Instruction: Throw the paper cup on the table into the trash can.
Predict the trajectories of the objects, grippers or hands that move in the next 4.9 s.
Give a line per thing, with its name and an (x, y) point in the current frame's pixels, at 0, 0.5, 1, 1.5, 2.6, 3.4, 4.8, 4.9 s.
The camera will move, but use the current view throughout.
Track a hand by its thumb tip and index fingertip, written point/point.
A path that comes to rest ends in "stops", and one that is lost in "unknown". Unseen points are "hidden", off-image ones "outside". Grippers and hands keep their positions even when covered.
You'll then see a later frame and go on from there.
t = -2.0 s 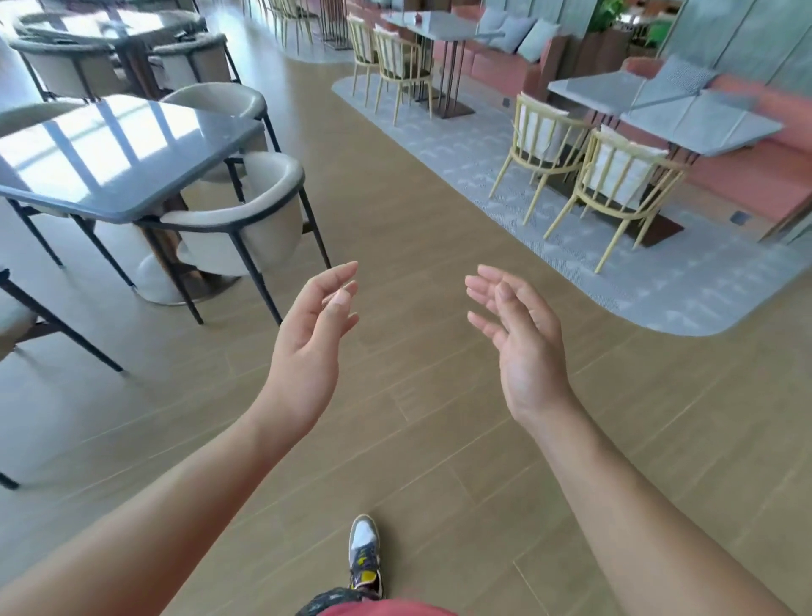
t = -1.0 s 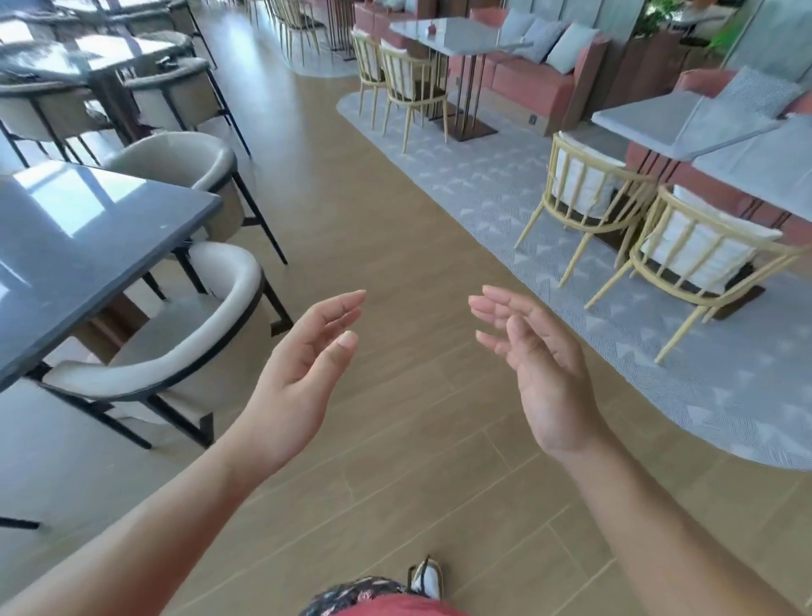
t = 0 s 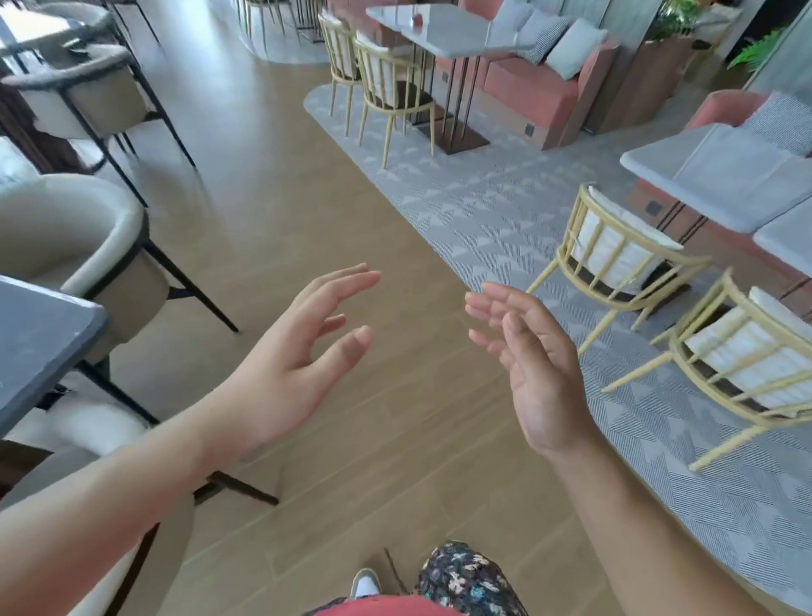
left hand: (368, 328)/(382, 278) (408, 148)/(410, 126) (412, 58)/(412, 48) (386, 2)/outside outside outside outside outside
right hand: (509, 308)/(484, 285) (486, 132)/(473, 128) (462, 43)/(453, 55) outside/(416, 5) outside outside outside outside

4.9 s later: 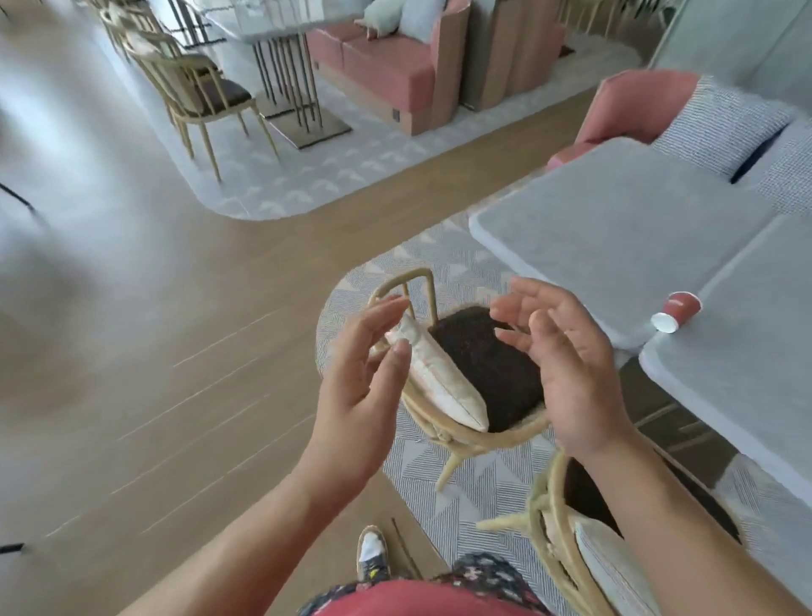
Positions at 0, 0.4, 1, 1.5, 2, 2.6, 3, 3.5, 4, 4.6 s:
red paper cup: (676, 311) (676, 311) (676, 311) (676, 309) (677, 310) (713, 370) (767, 590) outside hidden hidden
left hand: (402, 338)/(409, 302) (538, 281)/(557, 257) (676, 243)/(698, 222) (663, 254)/(677, 238) (623, 252)/(627, 240) (616, 282)/(642, 261) (671, 428)/(724, 421) outside unknown
right hand: (533, 307)/(509, 279) (674, 290)/(659, 276) (771, 266)/(776, 253) (679, 292)/(702, 314) (665, 306)/(691, 316) (688, 335)/(732, 344) outside unknown

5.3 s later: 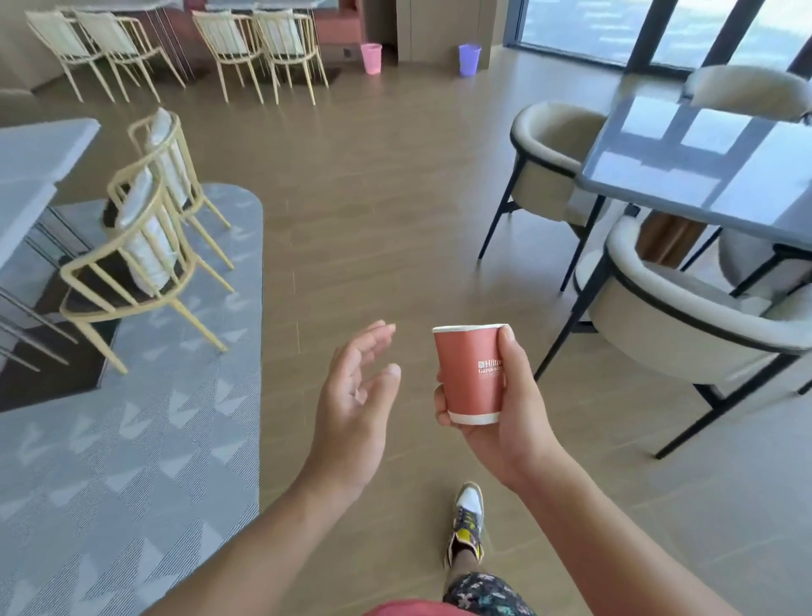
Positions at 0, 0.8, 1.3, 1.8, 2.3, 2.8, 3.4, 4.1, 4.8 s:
red paper cup: (471, 373) (461, 71) (419, 1) outside outside outside outside outside outside
left hand: (394, 365)/(394, 328) (424, 134)/(423, 115) (392, 53)/(393, 46) (410, 15)/(410, 14) outside outside outside outside outside
right hand: (492, 327)/(445, 349) (477, 101)/(444, 129) (445, 37)/(418, 54) (456, 7)/(436, 20) outside outside outside outside outside

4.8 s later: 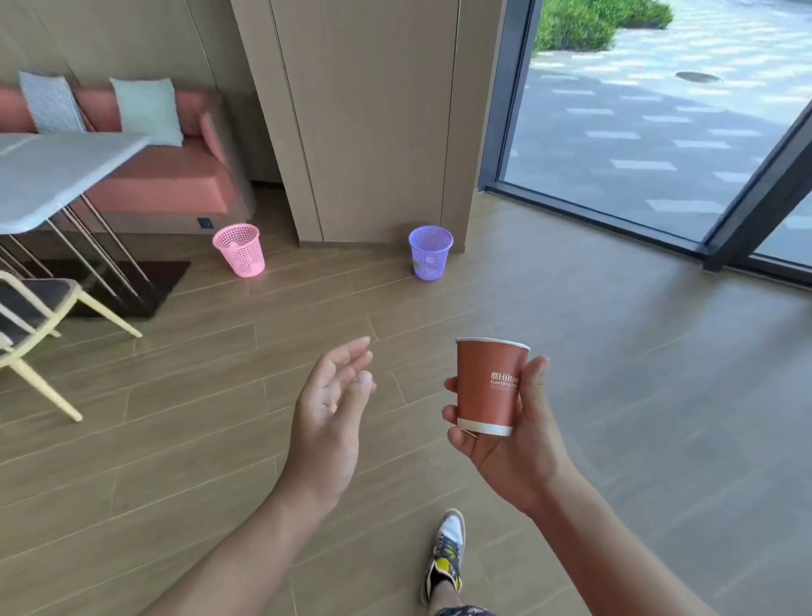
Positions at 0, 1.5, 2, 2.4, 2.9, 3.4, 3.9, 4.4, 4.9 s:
red paper cup: (490, 386) (434, 113) (437, 113) (445, 138) (441, 190) (436, 204) (429, 206) (429, 206) hidden
left hand: (367, 374)/(370, 344) (387, 96)/(388, 93) (401, 97)/(401, 94) (415, 115)/(414, 116) (420, 160)/(419, 161) (418, 162)/(417, 164) (415, 156)/(414, 159) (402, 128)/(401, 131) (368, 90)/(364, 89)
right hand: (535, 356)/(455, 370) (429, 82)/(424, 109) (434, 86)/(433, 108) (445, 125)/(444, 130) (442, 179)/(442, 181) (443, 189)/(442, 200) (446, 197)/(445, 206) (429, 143)/(426, 149) (389, 75)/(380, 83)

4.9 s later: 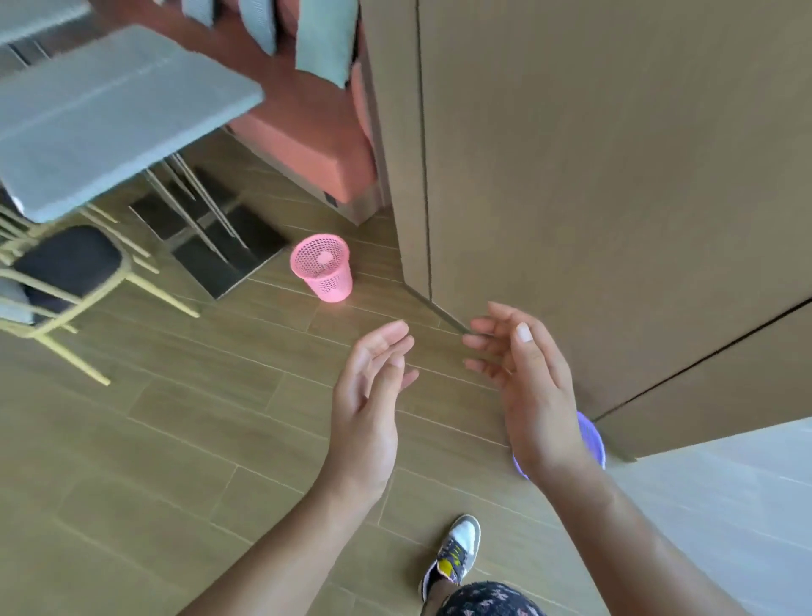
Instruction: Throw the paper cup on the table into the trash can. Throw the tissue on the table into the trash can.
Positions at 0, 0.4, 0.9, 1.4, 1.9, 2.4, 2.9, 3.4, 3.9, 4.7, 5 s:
left hand: (394, 356)/(402, 328) outside unknown
right hand: (516, 328)/(485, 310) outside unknown

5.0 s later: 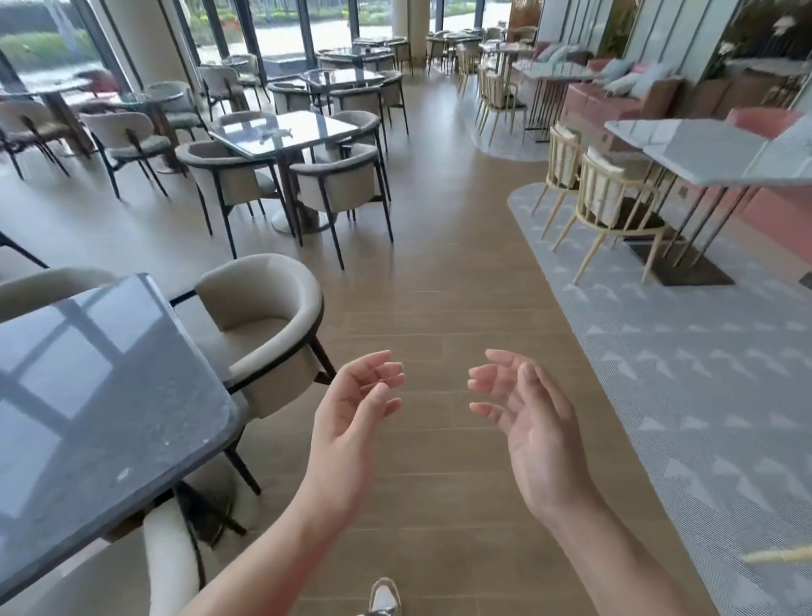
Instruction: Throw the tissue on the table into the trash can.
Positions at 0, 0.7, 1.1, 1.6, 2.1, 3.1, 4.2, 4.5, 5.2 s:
left hand: (381, 385)/(390, 358) (340, 190)/(346, 182) (338, 154)/(338, 154) (339, 115)/(339, 115) (303, 108)/(301, 107) (233, 92)/(231, 90) (220, 87)/(221, 87) (230, 92)/(231, 92) (250, 106)/(250, 106)
right hand: (519, 361)/(485, 355) (399, 157)/(393, 172) (387, 134)/(380, 145) (378, 93)/(371, 107) (331, 87)/(327, 99) (251, 72)/(248, 83) (242, 80)/(242, 84) (252, 87)/(252, 90) (278, 134)/(274, 131)

